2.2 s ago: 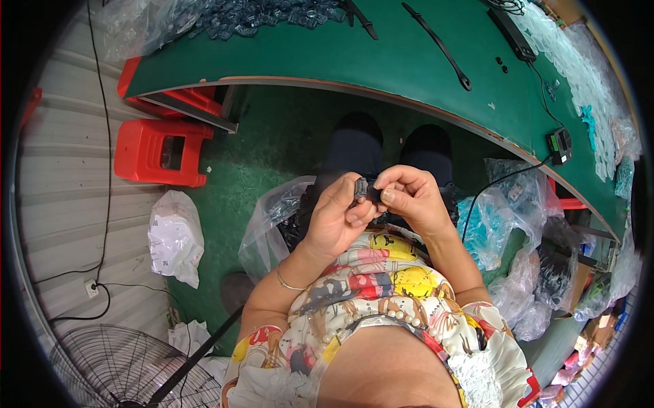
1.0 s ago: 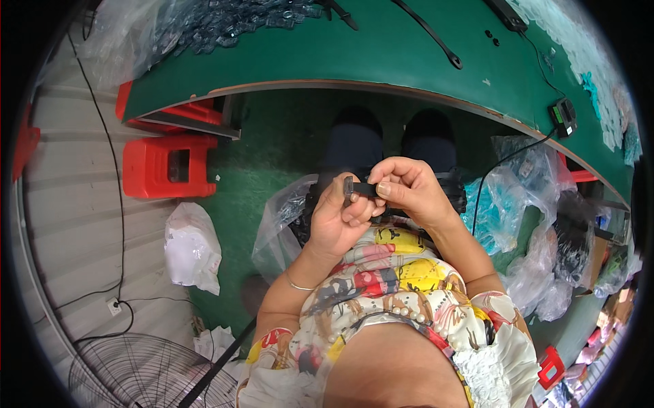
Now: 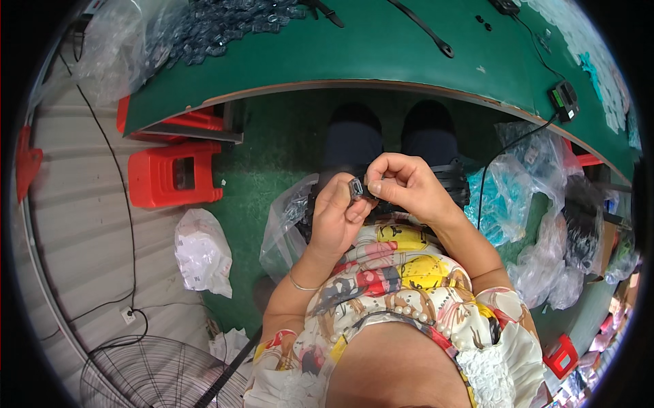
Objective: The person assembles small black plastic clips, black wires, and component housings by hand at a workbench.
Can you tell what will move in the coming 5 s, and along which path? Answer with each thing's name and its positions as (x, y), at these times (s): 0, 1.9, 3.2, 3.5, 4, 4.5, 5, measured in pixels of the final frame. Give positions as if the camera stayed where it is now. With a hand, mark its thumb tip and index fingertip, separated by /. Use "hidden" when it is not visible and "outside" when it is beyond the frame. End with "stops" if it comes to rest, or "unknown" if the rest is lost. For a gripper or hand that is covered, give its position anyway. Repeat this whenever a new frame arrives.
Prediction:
translucent blue-gray buckle: (356, 189) (354, 204) (360, 214) (364, 200) (371, 193) (372, 178) (372, 178)
black rubber strap: (370, 196) (366, 199) (381, 212) (379, 197) (389, 184) (410, 180) (421, 171)
black rubber strap: (420, 22) (420, 22) (420, 22) (420, 22) (420, 22) (420, 22) (395, 1)
left hand: (337, 180)/(355, 193) (350, 202)/(347, 203) (352, 213)/(363, 222) (360, 200)/(371, 204) (360, 200)/(369, 202) (320, 217)/(318, 203) (334, 49)/(322, 44)
right hand: (372, 188)/(370, 183) (361, 212)/(359, 190) (396, 205)/(402, 221) (366, 208)/(364, 187) (384, 201)/(380, 179) (424, 192)/(424, 176) (397, 10)/outside

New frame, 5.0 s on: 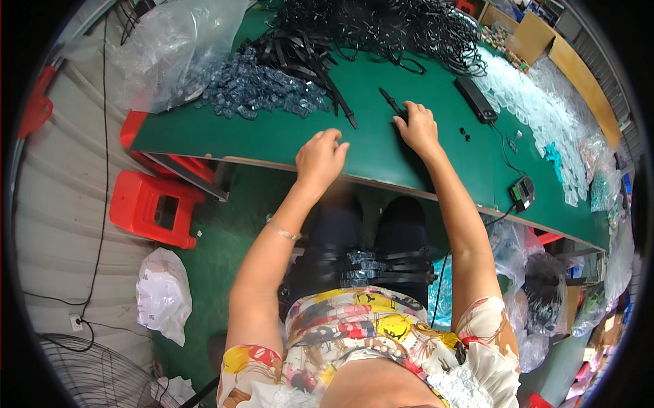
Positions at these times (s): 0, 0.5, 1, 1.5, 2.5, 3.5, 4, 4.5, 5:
black rubber strap: (401, 112) (382, 103) (373, 124) (432, 146) (392, 230) (389, 261) (375, 289) hidden hidden
black rubber strap: (335, 92) (338, 95) (352, 112) (411, 174) (370, 244) (364, 248) (364, 256) (363, 259) (369, 261)
translucent blue-gray buckle: hidden hidden hidden hidden (360, 240) (355, 248) (352, 258) (352, 260) hidden
left hand: (347, 147)/(338, 140) (347, 125)/(342, 123) (312, 118)/(311, 110) (306, 122)/(304, 116) (347, 227)/(359, 239) (353, 247)/(352, 247) (346, 250)/(352, 252) (351, 257)/(346, 261) (356, 267)/(350, 258)
right hand: (400, 119)/(407, 106) (386, 109)/(382, 100) (368, 132)/(364, 123) (417, 148)/(404, 143) (374, 238)/(372, 245) (372, 250)/(374, 247) (360, 264)/(359, 251) (359, 267)/(357, 253) (359, 260)/(358, 266)

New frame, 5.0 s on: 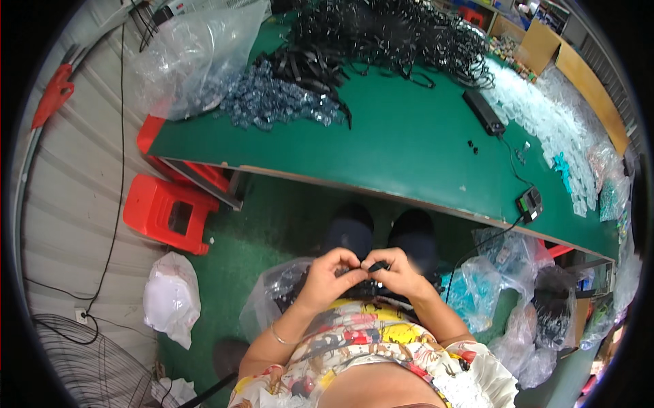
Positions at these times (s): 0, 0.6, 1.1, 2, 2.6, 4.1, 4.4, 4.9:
black rubber strap: hidden (393, 267) (377, 273) (373, 248) (370, 230) (369, 251) (372, 256) (372, 265)
black rubber strap: (376, 267) (364, 282) (365, 265) hidden hidden hidden hidden hidden
translucent blue-gray buckle: hidden hidden (353, 269) (359, 240) (358, 234) (360, 244) (363, 250) (358, 262)
left hand: (363, 273)/(358, 264) (352, 276)/(356, 284) (353, 265)/(358, 274) (371, 250)/(365, 243) (350, 235)/(361, 235) (354, 246)/(355, 249) (356, 257)/(358, 250) (352, 261)/(352, 263)
right hand: (366, 267)/(366, 272) (368, 276)/(372, 282) (364, 273)/(360, 262) (363, 260)/(364, 250) (382, 233)/(377, 229) (369, 247)/(373, 246) (370, 255)/(371, 254) (365, 270)/(363, 258)

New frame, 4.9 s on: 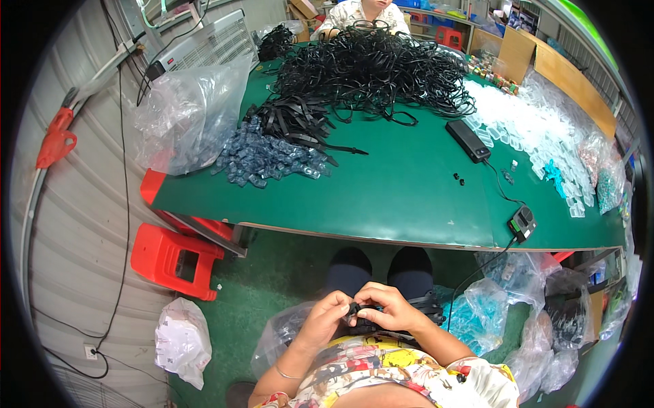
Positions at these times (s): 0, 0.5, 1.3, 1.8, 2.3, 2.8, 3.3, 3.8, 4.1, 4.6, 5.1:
black rubber strap: (366, 309) (367, 310) hidden hidden (373, 311) (384, 315) (401, 306) (408, 304) stops
translucent blue-gray buckle: (353, 308) (352, 310) (354, 308) (360, 323) (366, 322) (371, 321) (369, 306) stops
black rubber strap: (341, 149) (341, 149) (341, 149) (341, 149) (341, 149) (341, 149) (341, 149) (341, 149) (341, 149) (343, 149) (354, 137)
left hand: (348, 306)/(349, 308) (345, 308)/(348, 308) (353, 310)/(349, 303) (353, 323)/(357, 330) (356, 311)/(362, 321) (366, 321)/(372, 331) (322, 321)/(325, 319) (312, 299)/(306, 292) (320, 214)/(318, 209) (320, 153)/(318, 142) (313, 151)/(316, 144)
right hand: (361, 313)/(358, 303) (359, 315)/(357, 303) (361, 307)/(363, 306) (363, 317)/(369, 327) (361, 323)/(361, 304) (378, 326)/(375, 316) (413, 313)/(414, 299) (389, 286)/(385, 273) (369, 181)/(368, 169) (364, 155)/(364, 151) (371, 140)/(373, 138)

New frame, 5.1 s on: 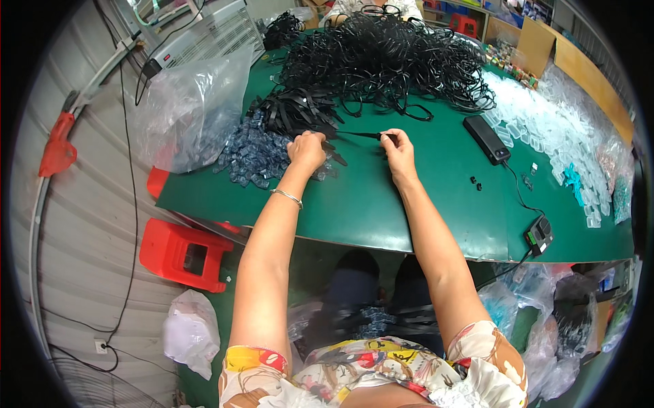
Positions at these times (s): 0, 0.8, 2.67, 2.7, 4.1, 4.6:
black rubber strap: (363, 135) (370, 135) (422, 151) (422, 152) hidden hidden
black rubber strap: (323, 133) (357, 140) (405, 163) (405, 163) (378, 171) (369, 170)
translucent blue-gray buckle: hidden hidden (388, 162) (387, 160) (371, 165) (364, 162)
left hand: (319, 148)/(323, 141) (353, 135)/(354, 134) (380, 156)/(390, 161) (379, 156)/(390, 161) (370, 160)/(377, 167) (368, 162)/(369, 166)
right hand: (382, 137)/(384, 135) (369, 136)/(365, 134) (408, 152)/(405, 158) (408, 153)/(404, 159) (386, 161)/(383, 167) (381, 168)/(382, 165)

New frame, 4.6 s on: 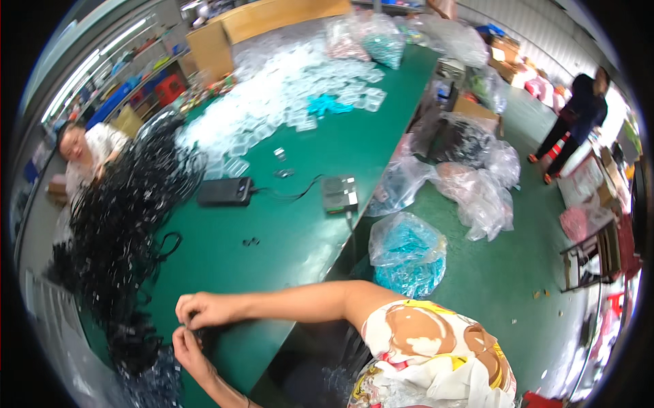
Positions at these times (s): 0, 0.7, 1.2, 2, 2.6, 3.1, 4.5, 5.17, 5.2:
black rubber strap: (192, 331) (198, 331) (202, 333) (208, 331) (204, 333) (214, 339) (215, 346) stops
translucent blue-gray buckle: (185, 327) (200, 337) (203, 339) (205, 341) (210, 342) (214, 343) (205, 348) (212, 354) (212, 354)
left hand: (187, 325)/(191, 324) (189, 333)/(191, 329) (195, 336)/(200, 338) (211, 330)/(203, 329) (207, 334)/(214, 338) (207, 342)/(219, 346) (199, 355)/(220, 351) (219, 346)/(206, 349) (219, 346)/(207, 349)
right hand: (193, 325)/(191, 322) (204, 329)/(197, 324) (207, 332)/(199, 329) (205, 326)/(213, 326) (204, 329)/(215, 331) (206, 330)/(222, 331) (212, 339)/(210, 332) stops

